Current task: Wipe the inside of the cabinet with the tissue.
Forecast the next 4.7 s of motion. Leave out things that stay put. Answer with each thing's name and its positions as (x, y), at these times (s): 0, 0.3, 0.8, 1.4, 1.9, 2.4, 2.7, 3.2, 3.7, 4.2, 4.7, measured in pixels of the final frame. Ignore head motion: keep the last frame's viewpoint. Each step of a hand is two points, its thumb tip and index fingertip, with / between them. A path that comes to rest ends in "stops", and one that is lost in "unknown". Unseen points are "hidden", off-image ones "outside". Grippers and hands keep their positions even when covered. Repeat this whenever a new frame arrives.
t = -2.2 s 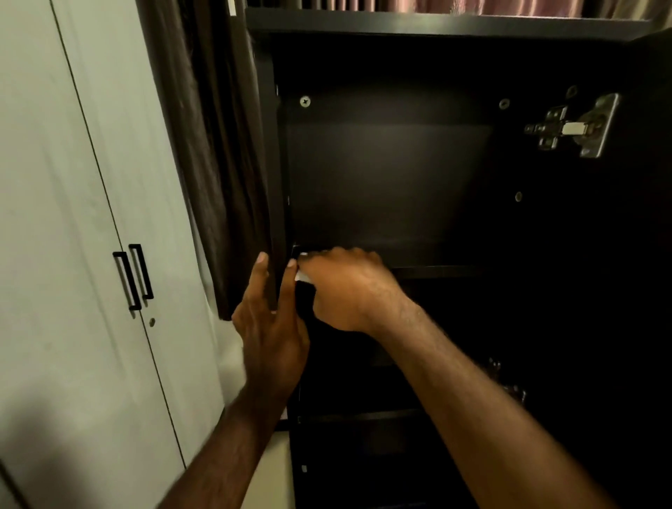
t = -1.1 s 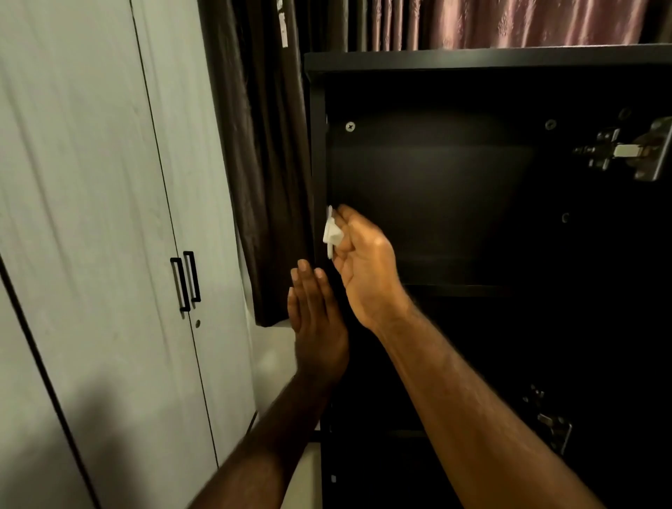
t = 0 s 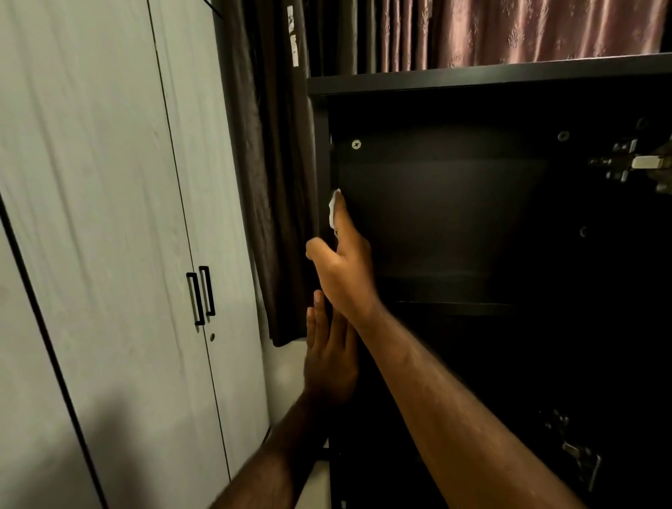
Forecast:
white tissue: (334, 210) (337, 200) (331, 159) (331, 141) (344, 248) (351, 261) (444, 265) (392, 259) (450, 242) (469, 230) (384, 239)
left hand: (374, 331)/(351, 291) (369, 324)/(346, 293) (368, 324)/(348, 293) (371, 331)/(348, 291) (359, 331)/(349, 291) (350, 327)/(350, 292) (349, 326)/(349, 292) (355, 328)/(348, 291) (353, 326)/(348, 291) (358, 328)/(349, 291) (351, 327)/(348, 291)
right hand: (308, 244)/(338, 191) (311, 222)/(340, 183) (298, 192)/(338, 145) (302, 156)/(332, 124) (348, 240)/(338, 238) (357, 259)/(354, 263) (460, 264)/(463, 259) (413, 252)/(412, 251) (462, 253)/(462, 246) (469, 247)/(474, 234) (393, 249)/(383, 243)

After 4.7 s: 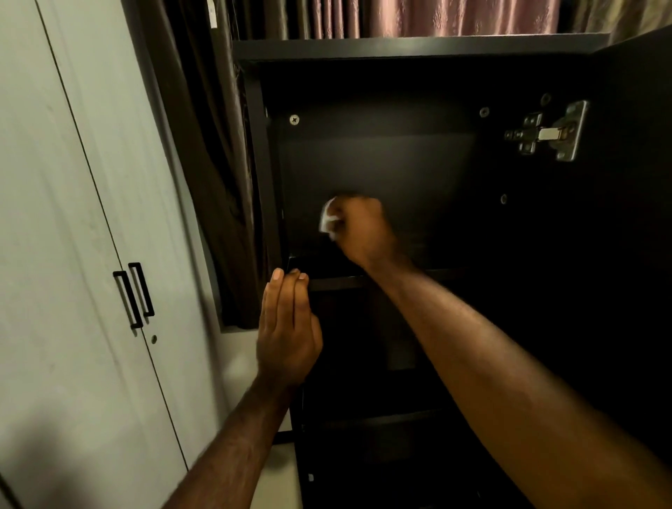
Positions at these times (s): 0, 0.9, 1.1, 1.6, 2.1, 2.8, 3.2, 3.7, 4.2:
white tissue: (329, 217) (287, 215) (369, 181) (377, 166) (414, 158) (294, 152) (471, 115) (314, 131) (279, 78)
left hand: (303, 307)/(297, 272) (314, 307)/(297, 273) (319, 307)/(299, 271) (323, 307)/(299, 272) (318, 310)/(300, 273) (313, 308)/(298, 272) (319, 308)/(299, 271) stops
right hand: (339, 227)/(329, 221) (283, 211)/(285, 208) (375, 179)/(373, 182) (384, 165)/(385, 163) (426, 153)/(429, 152) (304, 167)/(296, 156) (438, 145)/(470, 121) (326, 142)/(318, 130) (283, 57)/(298, 55)

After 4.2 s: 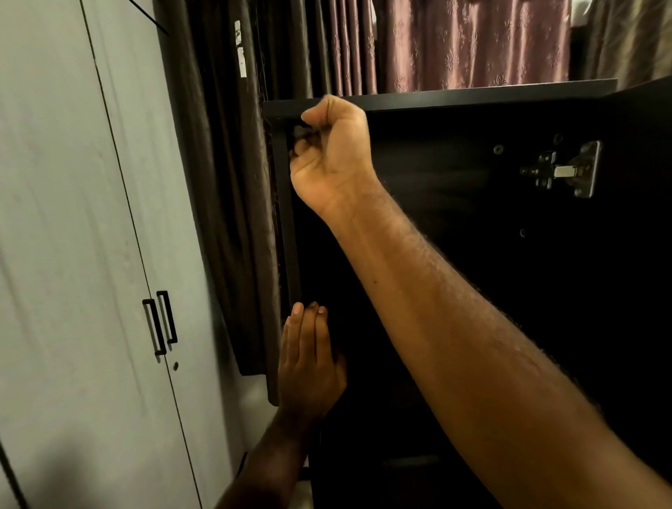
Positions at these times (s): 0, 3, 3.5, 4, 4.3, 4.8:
white tissue: (302, 131) hidden (318, 133) (293, 138) (303, 198) (386, 247)

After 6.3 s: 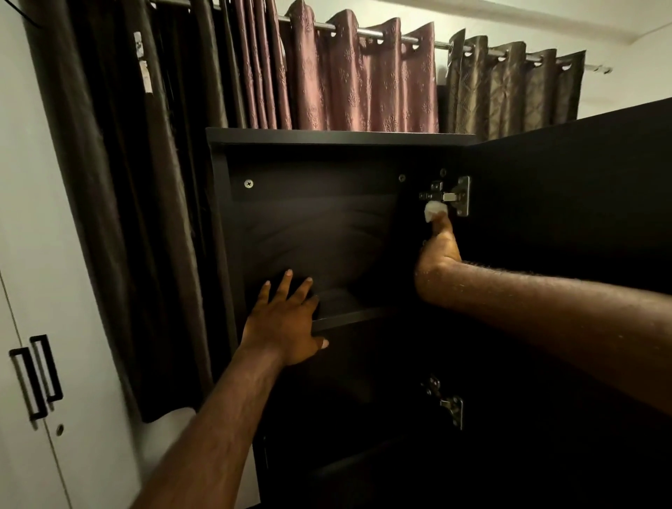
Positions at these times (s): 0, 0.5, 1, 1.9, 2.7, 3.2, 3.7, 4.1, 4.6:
white tissue: (435, 211) (411, 237) (410, 212) (409, 166) (349, 198) (307, 275) (341, 228) (348, 228) (273, 204)
left hand: (329, 338)/(321, 291) (330, 340)/(319, 292) (331, 341)/(320, 291) (335, 337)/(320, 291) (338, 336)/(320, 293) (336, 339)/(305, 288) (341, 339)/(311, 294) (339, 337)/(310, 296) (313, 332)/(299, 299)
right hand: (438, 291)/(413, 238) (409, 264)/(412, 261) (419, 188)/(426, 191) (393, 219)/(400, 185) (355, 195)/(351, 187) (312, 280)/(306, 283) (348, 230)/(346, 223) (355, 233)/(355, 225) (279, 225)/(269, 202)

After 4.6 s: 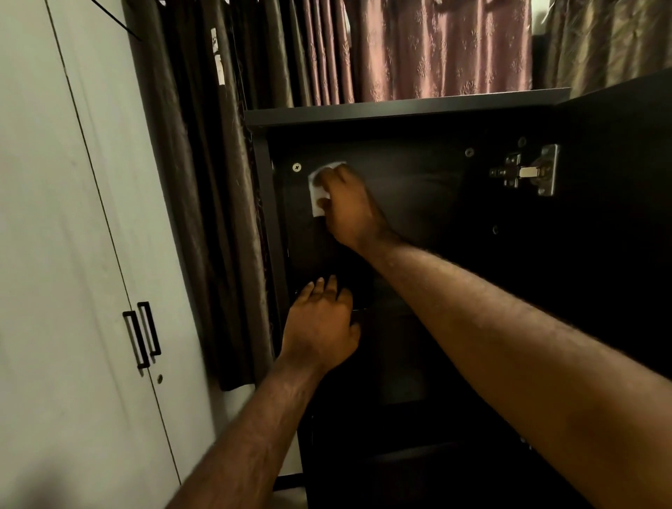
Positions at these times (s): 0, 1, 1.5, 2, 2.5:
white tissue: (321, 187) (355, 266) (413, 228) (393, 267) (394, 260)
left hand: (358, 320)/(346, 285) (389, 316)/(343, 302) (399, 314)/(347, 303) (394, 315)/(345, 302) (393, 317)/(359, 280)
right hand: (327, 208)/(317, 185) (357, 262)/(365, 261) (413, 223)/(421, 223) (392, 271)/(400, 260) (398, 258)/(401, 252)

